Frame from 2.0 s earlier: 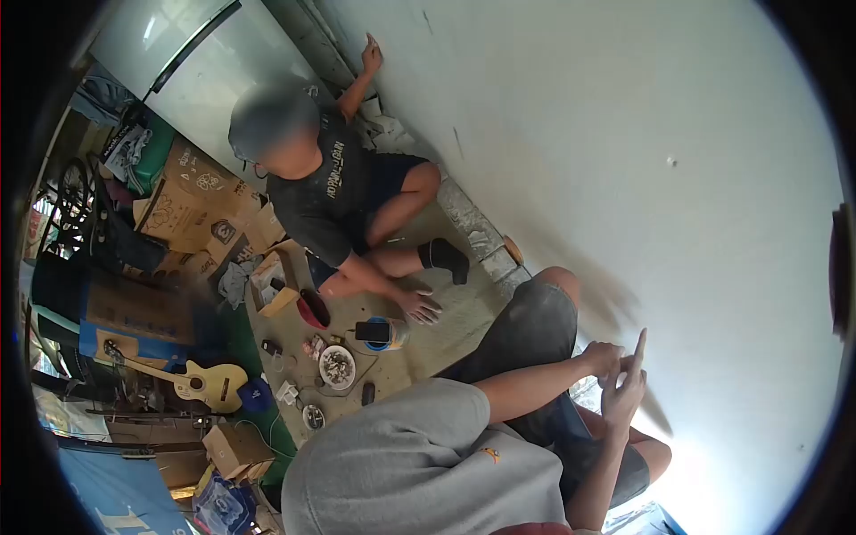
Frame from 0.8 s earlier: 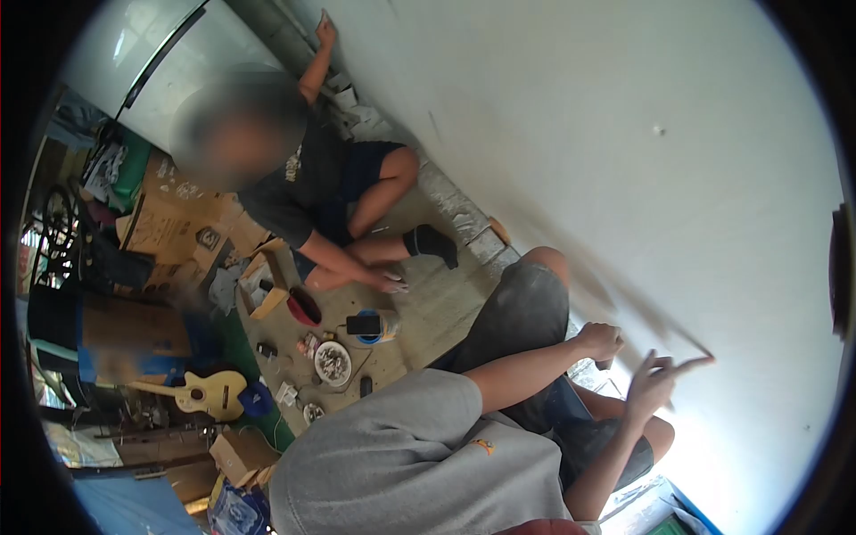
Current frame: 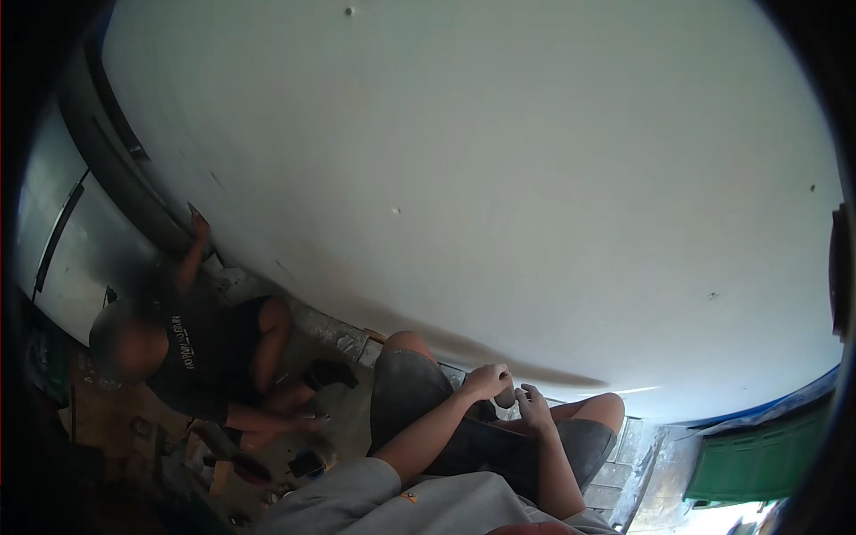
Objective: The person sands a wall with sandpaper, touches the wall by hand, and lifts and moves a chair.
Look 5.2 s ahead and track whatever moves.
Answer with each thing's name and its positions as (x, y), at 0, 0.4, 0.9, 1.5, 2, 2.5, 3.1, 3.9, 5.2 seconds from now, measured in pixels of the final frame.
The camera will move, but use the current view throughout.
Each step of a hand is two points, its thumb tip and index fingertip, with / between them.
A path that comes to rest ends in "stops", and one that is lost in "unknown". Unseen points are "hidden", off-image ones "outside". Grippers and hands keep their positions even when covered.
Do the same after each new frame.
folded gray sandpaper: (506, 393) (509, 391) (504, 390) (525, 384) (528, 388) (535, 385) (545, 382) (652, 306) (525, 372)
left hand: (511, 377)/(504, 376) (510, 378)/(503, 376) (498, 370)/(500, 370) (515, 369)/(516, 374) (517, 379)/(519, 376) (527, 374)/(523, 372) (539, 368)/(530, 374) (521, 332)/(513, 352) (510, 338)/(536, 363)
right hand: (517, 390)/(524, 386) (512, 382)/(512, 376) (504, 390)/(507, 383) (529, 383)/(526, 376) (532, 389)/(527, 383) (540, 381)/(536, 372) (543, 381)/(540, 374) (645, 318)/(641, 287) (527, 380)/(520, 360)

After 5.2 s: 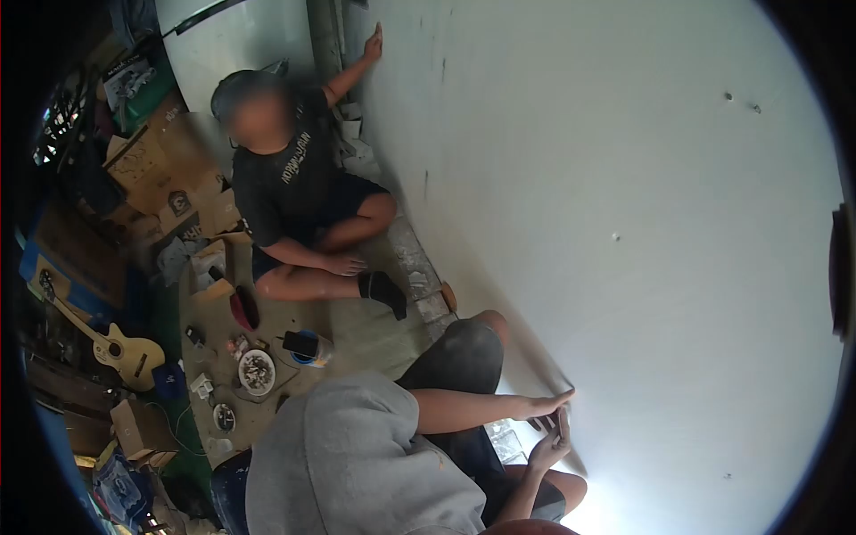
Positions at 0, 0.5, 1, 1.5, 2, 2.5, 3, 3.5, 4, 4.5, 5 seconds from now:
folded gray sandpaper: (559, 421) (543, 428) (547, 416) (550, 414) (551, 416) (553, 420) (558, 418) (781, 446) (778, 378) (667, 280) (675, 248)
left hand: (573, 388)/(566, 421) (546, 427)/(541, 416) (545, 411)/(539, 406) (554, 408)/(546, 402) (556, 410)/(546, 405) (558, 411)/(549, 410) (561, 412)/(553, 412) (572, 419)/(560, 425) (596, 388)/(589, 391) (577, 339)/(566, 350) (574, 345)/(566, 356)
right hand: (555, 429)/(564, 410) (557, 415)/(552, 413) (559, 412)/(554, 408) (562, 412)/(557, 406) (563, 416)/(557, 411) (568, 416)/(562, 410) (563, 418)/(556, 412) (778, 430)/(792, 425) (767, 368)/(789, 343) (668, 306)/(665, 259) (677, 278)/(664, 228)

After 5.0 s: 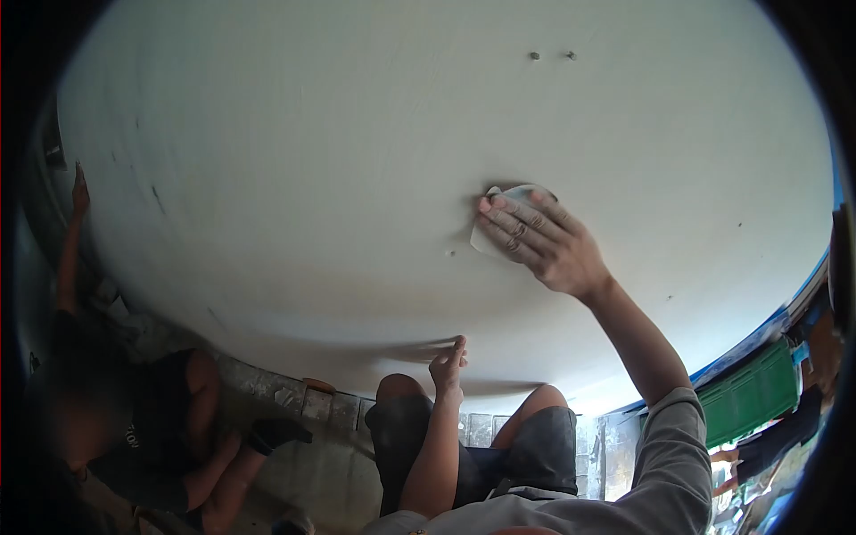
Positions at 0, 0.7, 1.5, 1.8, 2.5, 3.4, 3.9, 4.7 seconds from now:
folded gray sandpaper: (510, 219) (525, 179) (504, 388) (513, 385) (484, 388) (468, 396) (473, 394) (480, 391)
left hand: (462, 340)/(463, 352) (464, 337)/(465, 352) (467, 344)/(478, 367) (516, 381)/(499, 390) (497, 390)/(482, 393) (481, 402)/(465, 408) (500, 392)/(487, 404) (497, 396)/(484, 404)
right hand: (527, 240)/(490, 212) (544, 206)/(538, 161) (509, 394)/(507, 377) (517, 384)/(508, 377) (491, 392)/(482, 392) (473, 402)/(469, 394) (469, 399)/(464, 390) (488, 393)/(479, 393)

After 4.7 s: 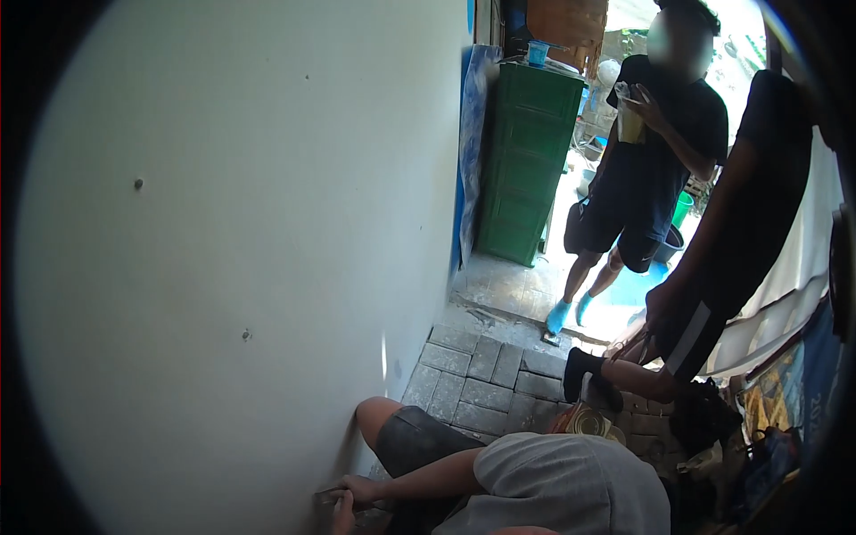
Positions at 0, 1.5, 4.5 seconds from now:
right hand: (331, 497)/(332, 497) (327, 493)/(315, 489) (320, 478)/(325, 481)

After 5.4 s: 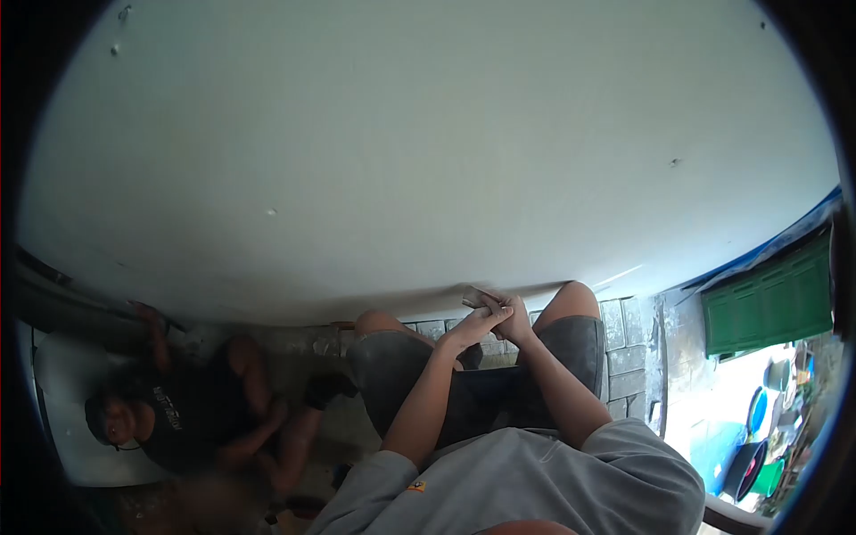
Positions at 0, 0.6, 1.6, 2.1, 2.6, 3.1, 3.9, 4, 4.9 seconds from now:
folded gray sandpaper: (483, 300) (555, 271) (616, 188) (690, 170) (645, 159) (629, 226) (617, 101) hidden hidden
left hand: (510, 313)/(509, 325) (486, 311)/(490, 319) (455, 279)/(464, 288) (472, 281)/(480, 297) (475, 289)/(476, 304) (485, 301)/(482, 303) (487, 296)/(487, 300) (486, 293)/(486, 296) (501, 320)/(503, 306)
right hand: (485, 298)/(480, 293) (569, 279)/(568, 259) (647, 197)/(641, 168) (683, 198)/(680, 164) (637, 183)/(633, 154) (647, 255)/(655, 230) (610, 119)/(599, 70) (694, 85)/(700, 51) (686, 113)/(680, 86)

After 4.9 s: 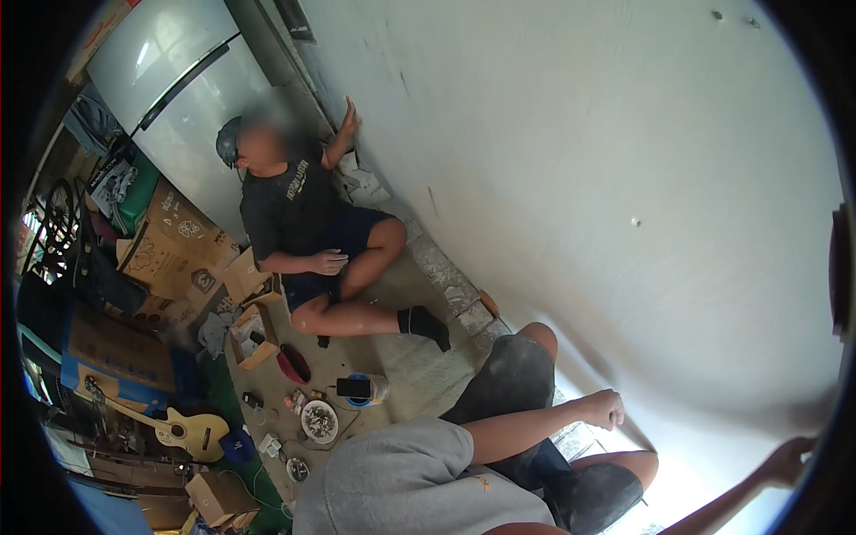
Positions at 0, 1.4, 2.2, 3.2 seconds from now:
folded gray sandpaper: hidden (812, 408) hidden (797, 428)
left hand: (607, 430)/(617, 423) (615, 417)/(605, 422) (622, 412)/(622, 418) (613, 410)/(628, 405)

